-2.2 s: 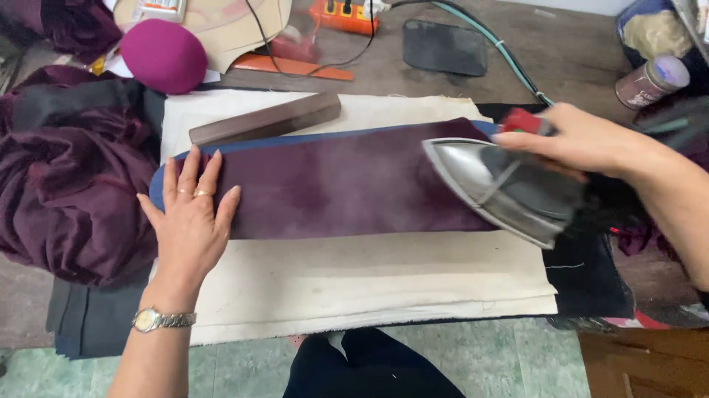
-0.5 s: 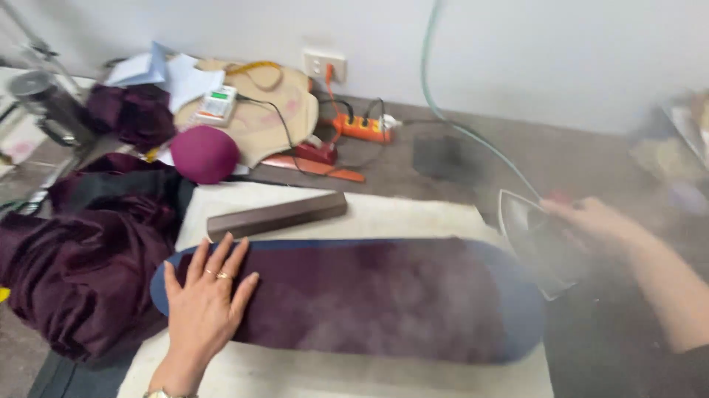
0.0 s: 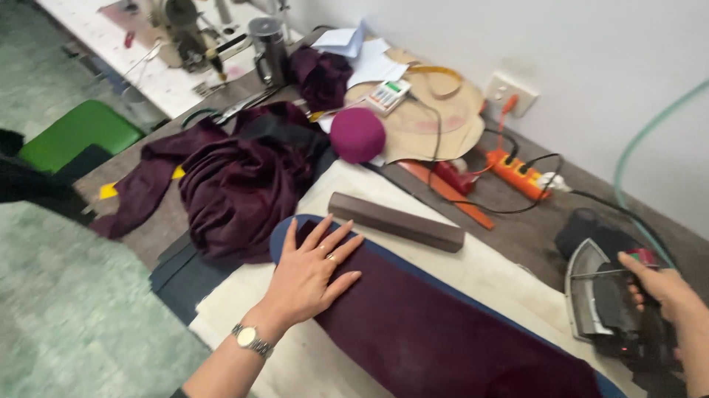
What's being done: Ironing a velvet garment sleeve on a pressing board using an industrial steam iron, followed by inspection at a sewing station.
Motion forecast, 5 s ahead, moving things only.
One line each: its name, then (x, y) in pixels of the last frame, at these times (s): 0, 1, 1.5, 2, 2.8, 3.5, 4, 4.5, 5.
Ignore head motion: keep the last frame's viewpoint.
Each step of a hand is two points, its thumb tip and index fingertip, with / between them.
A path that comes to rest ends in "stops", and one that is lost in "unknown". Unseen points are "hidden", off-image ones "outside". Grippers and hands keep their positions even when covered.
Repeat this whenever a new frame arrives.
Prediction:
purple velvet sleeve: (432, 332) (426, 336) (423, 337) (422, 336) (418, 321) (444, 331) (434, 367) (437, 344) (438, 346)
left hand: (357, 271)/(361, 235) (293, 260)/(282, 245) (288, 250)/(278, 249) (291, 257)/(285, 248) (291, 233)/(290, 241) (271, 201)/(276, 202) (269, 209)/(269, 212) (328, 225)/(336, 216) (329, 272)/(350, 244)
right hand: (616, 251)/(631, 278) outside outside outside outside outside outside outside outside

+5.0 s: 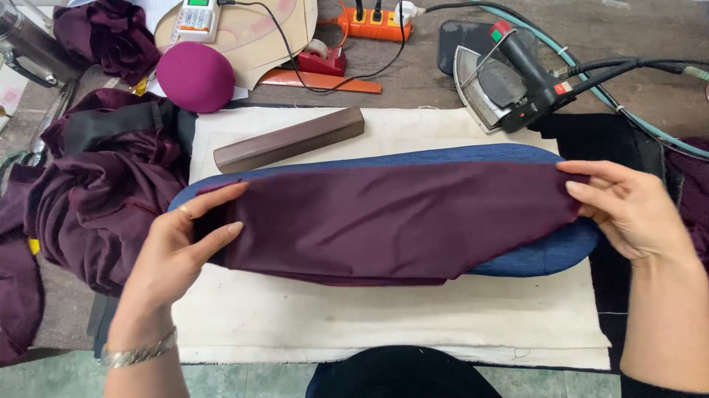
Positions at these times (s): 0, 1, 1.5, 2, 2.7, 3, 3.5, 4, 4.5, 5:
steam iron with black handle: (502, 85) (502, 85) (502, 85) (502, 85) (502, 85) (502, 85) (511, 97) (539, 77) (371, 205) (520, 209)
purple velvet sleeve: (382, 219) (378, 221) (383, 218) (372, 219) (373, 233) stops
left hand: (239, 228)/(242, 189) (243, 201)/(195, 155) (327, 209)/(308, 161) (293, 148)/(260, 89) (263, 198)/(242, 154) (222, 186)/(216, 172) (229, 199)/(217, 185) (226, 191)/(218, 182) (225, 184)/(221, 177) (226, 184)/(219, 177)
right hand: (569, 191)/(562, 168) (549, 158)/(547, 135) (478, 204)/(480, 164) (505, 172)/(508, 132) (553, 173)/(559, 139) (549, 95)/(559, 73) (496, 54)/(504, 71) (541, 25)/(566, 38) (322, 200)/(384, 186) (506, 183)/(543, 202)

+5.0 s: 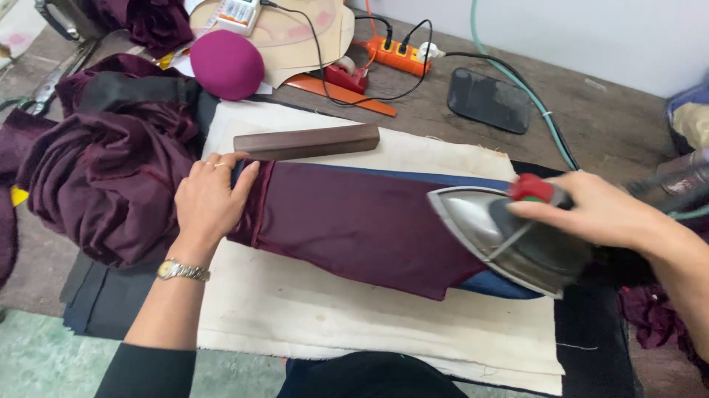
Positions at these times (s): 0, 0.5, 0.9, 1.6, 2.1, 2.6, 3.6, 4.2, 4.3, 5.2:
steam iron with black handle: (515, 235) (577, 161) (506, 134) (494, 131) stops
purple velvet sleeve: (371, 227) (371, 227) (371, 227) (394, 232) (331, 220) (114, 284) outside stops
blue padded sleeve board: (487, 284) (487, 284) (487, 284) (487, 284) (487, 284) (487, 284) (487, 284) (487, 284) (487, 284) (367, 206)
purple velvet garment with black lining: (105, 166) (105, 166) (105, 166) (105, 166) (105, 166) (105, 166) (111, 169) (138, 194) (152, 195) (131, 176)
left hand: (256, 166)/(245, 159) (254, 168)/(244, 157) (256, 170)/(246, 161) (256, 183)/(243, 174) (99, 210)/(88, 200) (14, 302)/(40, 256) (86, 207)/(102, 184) (86, 167)/(108, 109) (121, 137)/(112, 78) (46, 84)/(70, 81)
right hand: (512, 209)/(540, 230) (572, 122)/(591, 146) (499, 98)/(512, 115) (514, 200)/(510, 188) (476, 182)/(476, 180) outside (31, 262)/(28, 248) (271, 178)/(269, 194) (300, 200)/(296, 218) (409, 169)/(418, 184)

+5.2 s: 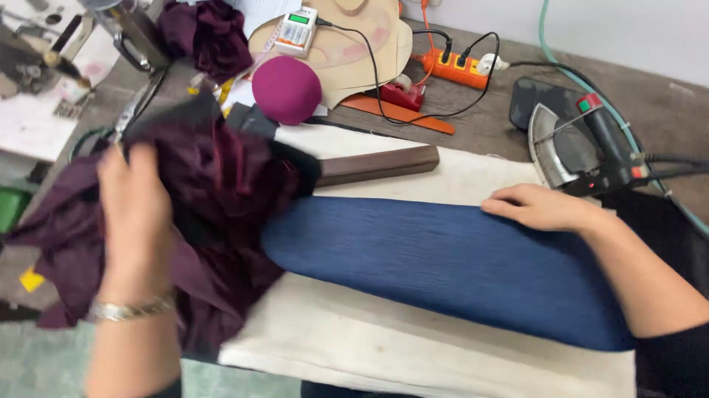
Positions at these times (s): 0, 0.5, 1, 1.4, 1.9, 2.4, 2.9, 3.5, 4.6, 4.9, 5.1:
blue padded sleeve board: (449, 260) (512, 287) (545, 284) (571, 345) stops
purple velvet garment with black lining: (211, 221) (203, 255) (252, 255) (243, 261) (241, 279) (264, 285) (265, 279) (257, 281) (262, 274) stops
left hand: (145, 149)/(163, 141) (236, 266)/(228, 261) (309, 262)/(318, 248) (302, 262)/(310, 261) (267, 310)/(285, 299) (286, 319)/(302, 297) (312, 310)/(302, 295) (353, 317)/(338, 304) (351, 311)/(347, 310) (346, 306)/(343, 303) (346, 303)/(344, 302)
right hand: (484, 208)/(491, 221) (432, 223)/(453, 247) (558, 237)/(559, 254) (485, 242)/(482, 234) (353, 271)/(343, 273) (378, 282)/(377, 284) (384, 282)/(386, 291) (382, 274)/(382, 280) stops

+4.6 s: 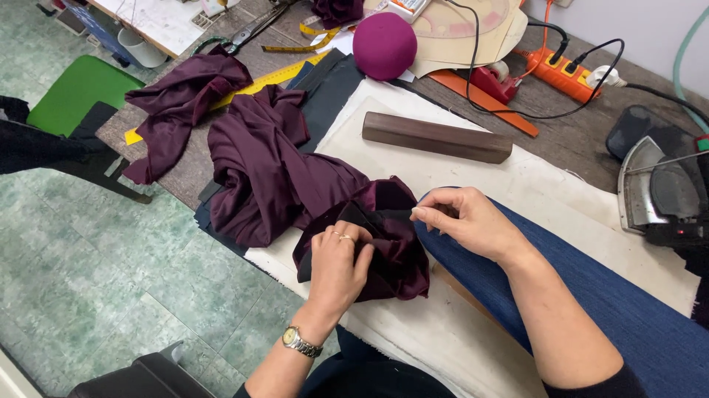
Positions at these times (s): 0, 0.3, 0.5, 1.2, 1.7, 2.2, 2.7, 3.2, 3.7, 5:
purple velvet garment with black lining: (305, 188) (306, 189) (306, 187) (297, 181) (304, 183) (315, 180) (332, 174) (363, 165) (405, 160) (333, 179)
left hand: (370, 247)/(368, 244) (368, 235)/(367, 231) (370, 229)/(369, 227) (379, 212)/(379, 211) (406, 201)/(400, 203) (453, 231)/(444, 237) (397, 207)/(408, 174) (356, 128)/(382, 112) (548, 149)/(575, 120) (400, 231)/(404, 225)
right hand: (413, 209)/(413, 220) (413, 210)/(412, 220) (412, 209)/(412, 219) (388, 237)/(397, 218) (421, 210)/(407, 204) (439, 201)/(412, 180) (507, 138)/(487, 135) (537, 87)/(492, 95) outside/(693, 9) (498, 203)/(485, 201)

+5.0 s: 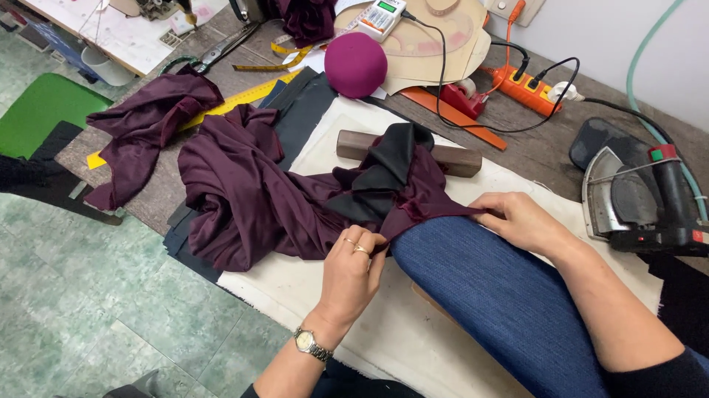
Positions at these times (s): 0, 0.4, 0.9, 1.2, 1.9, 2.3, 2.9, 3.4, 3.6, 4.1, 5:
purple velvet garment with black lining: (310, 199) (313, 199) (317, 197) (318, 196) (324, 196) (324, 196) (342, 204) (329, 211) (325, 210) (337, 214) (343, 217)
left hand: (379, 250)/(383, 244) (398, 251)/(392, 256) (393, 247)/(390, 244) (392, 249)/(392, 256) (403, 263)/(400, 262) (409, 267)/(406, 269) (470, 301)/(460, 300) (430, 240)/(398, 223) (410, 213)/(398, 211) (425, 286)/(399, 267) (442, 310)/(431, 324)
right hand: (474, 218)/(462, 216) (482, 218)/(472, 218) (484, 216)/(469, 214) (487, 209)/(473, 203) (481, 216)/(468, 215) (483, 217)/(470, 216) (530, 236)/(515, 236) (536, 260)/(501, 241) (537, 251)/(501, 234) (512, 225)/(492, 227) (515, 243)/(509, 251)

